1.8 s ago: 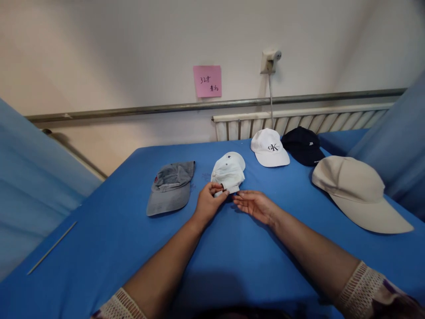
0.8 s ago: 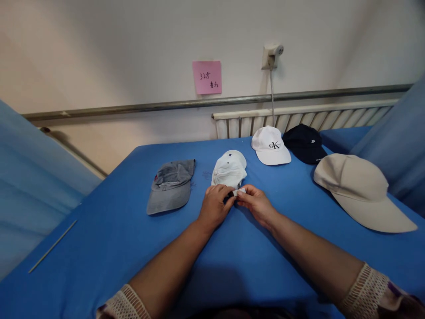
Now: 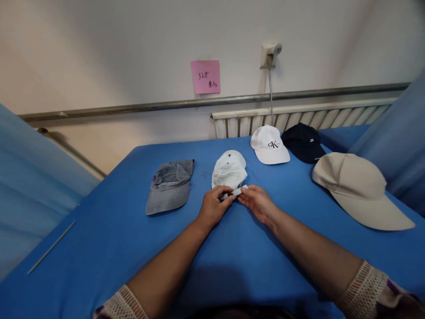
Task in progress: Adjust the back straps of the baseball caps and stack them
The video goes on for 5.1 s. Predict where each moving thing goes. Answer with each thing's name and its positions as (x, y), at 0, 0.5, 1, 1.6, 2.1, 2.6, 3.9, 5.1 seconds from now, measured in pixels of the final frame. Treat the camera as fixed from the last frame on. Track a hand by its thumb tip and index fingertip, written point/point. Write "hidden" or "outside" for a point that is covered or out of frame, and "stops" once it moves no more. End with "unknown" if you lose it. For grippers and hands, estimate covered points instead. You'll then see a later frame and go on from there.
right hand: (241, 188)/(245, 190) (236, 191)/(238, 190) (236, 193)/(238, 192) (239, 188)/(242, 189) (239, 189)/(241, 189) (237, 190)/(243, 186) (235, 193)/(235, 196) (243, 185)/(245, 188)

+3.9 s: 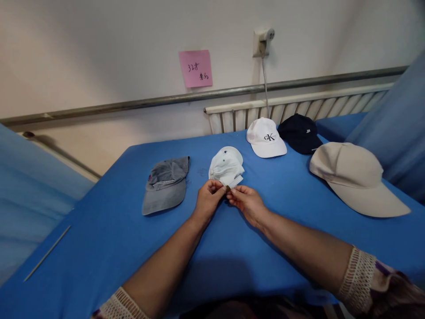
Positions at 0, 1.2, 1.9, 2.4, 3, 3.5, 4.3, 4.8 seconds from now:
left hand: (226, 188)/(222, 188) (230, 195)/(228, 184) (223, 184)/(225, 186) (218, 192)/(223, 184) (230, 192)/(231, 192) (227, 191)/(231, 188) (232, 193)/(227, 185) (231, 189)/(231, 190)
right hand: (231, 189)/(232, 192) (238, 181)/(241, 183) (231, 193)/(231, 182) (235, 190)/(227, 189) (235, 188)/(234, 194) (233, 182)/(236, 193) (235, 184)/(237, 185) (234, 187)/(239, 186)

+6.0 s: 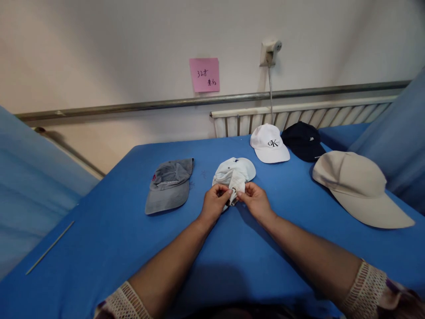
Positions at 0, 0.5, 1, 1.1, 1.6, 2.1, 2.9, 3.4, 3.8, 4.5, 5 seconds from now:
pale blue baseball cap with polo logo: (233, 177) (234, 175) (234, 174) (236, 175) (240, 178) (238, 176) (246, 192) (248, 189) (240, 198) (231, 208) (231, 206)
left hand: (234, 190)/(229, 192) (230, 193)/(231, 190) (229, 194)/(231, 191) (225, 192)/(229, 189) (240, 207)/(238, 189) (218, 188)/(217, 189) (231, 201)/(234, 207) (226, 200)/(232, 197) (234, 195)/(236, 193) (214, 184)/(216, 185) (214, 182)/(213, 184)
right hand: (235, 193)/(240, 190) (237, 190)/(244, 188) (244, 189)/(239, 186) (245, 188)/(241, 185) (256, 182)/(257, 185) (257, 179)/(261, 183) (254, 181)/(255, 182) (267, 173)/(265, 177) (250, 185)/(245, 185) (244, 205)/(246, 210) (247, 194)/(245, 182)

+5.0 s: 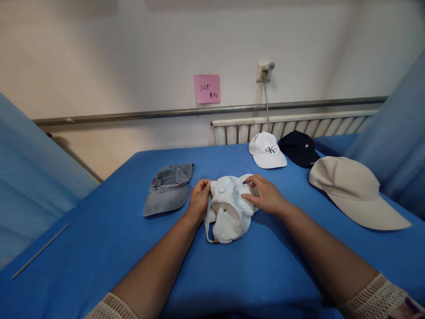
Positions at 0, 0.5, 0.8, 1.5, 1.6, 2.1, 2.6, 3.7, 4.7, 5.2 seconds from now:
pale blue baseball cap with polo logo: (230, 207) (231, 207) (237, 207) (239, 198) (239, 195) (239, 195) (242, 190) (240, 192) (239, 202) (234, 200)
left hand: (214, 183)/(212, 185) (214, 184)/(212, 186) (212, 182)/(211, 183) (219, 191)/(219, 192) (214, 187)/(215, 189) (207, 180)/(206, 181) (220, 192)/(218, 192) (225, 191)/(222, 195) (205, 177)/(206, 183) (215, 189)/(214, 193)
right hand: (245, 195)/(244, 184) (252, 186)/(249, 189) (257, 182)/(256, 184) (260, 180)/(259, 182) (261, 180)/(260, 182) (264, 179)/(263, 181) (266, 179)/(265, 181) (261, 186)/(260, 188) (250, 185)/(254, 189) (247, 188)/(251, 193)

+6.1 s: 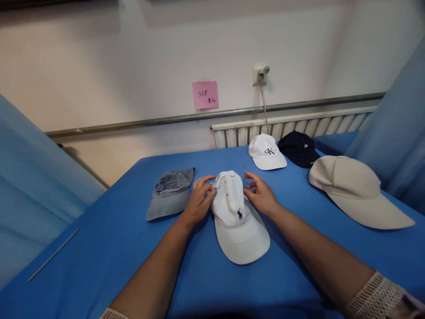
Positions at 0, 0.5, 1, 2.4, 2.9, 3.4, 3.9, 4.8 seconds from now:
pale blue baseball cap with polo logo: (236, 214) (236, 213) (238, 213) (233, 220) (232, 219) (233, 217) (232, 218) (265, 194)
left hand: (215, 191)/(215, 197) (212, 187)/(211, 195) (221, 196)/(215, 197) (215, 189)/(213, 188) (215, 190)/(213, 188) (215, 187)/(211, 186) (215, 187)/(211, 187) (231, 202)/(231, 203)
right hand: (243, 191)/(242, 175) (246, 184)/(244, 184) unknown

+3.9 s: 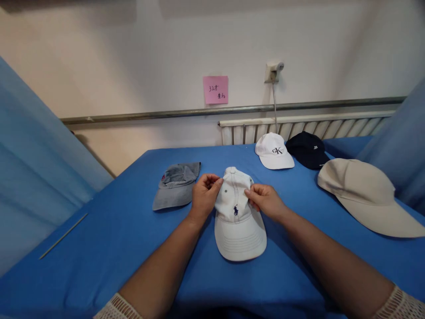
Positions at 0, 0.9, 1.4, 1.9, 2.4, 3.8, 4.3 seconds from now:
pale blue baseball cap with polo logo: (238, 213) (271, 192) (302, 189) (313, 190) (314, 188) (318, 193) (318, 193)
gray baseball cap: (177, 185) (177, 185) (177, 185) (177, 185) (177, 185) (236, 184) (222, 184)
left hand: (223, 181)/(218, 181) (237, 197)/(237, 198) (240, 201)/(239, 203) (241, 203)/(240, 206) (242, 203)/(241, 206) (235, 202)/(240, 205) (205, 181)/(210, 183)
right hand: (244, 191)/(253, 202) (285, 171)/(288, 181) (323, 172)/(324, 183) (343, 175)/(342, 186) (342, 171)/(337, 179) (260, 177)/(260, 170) (245, 190)/(243, 186)

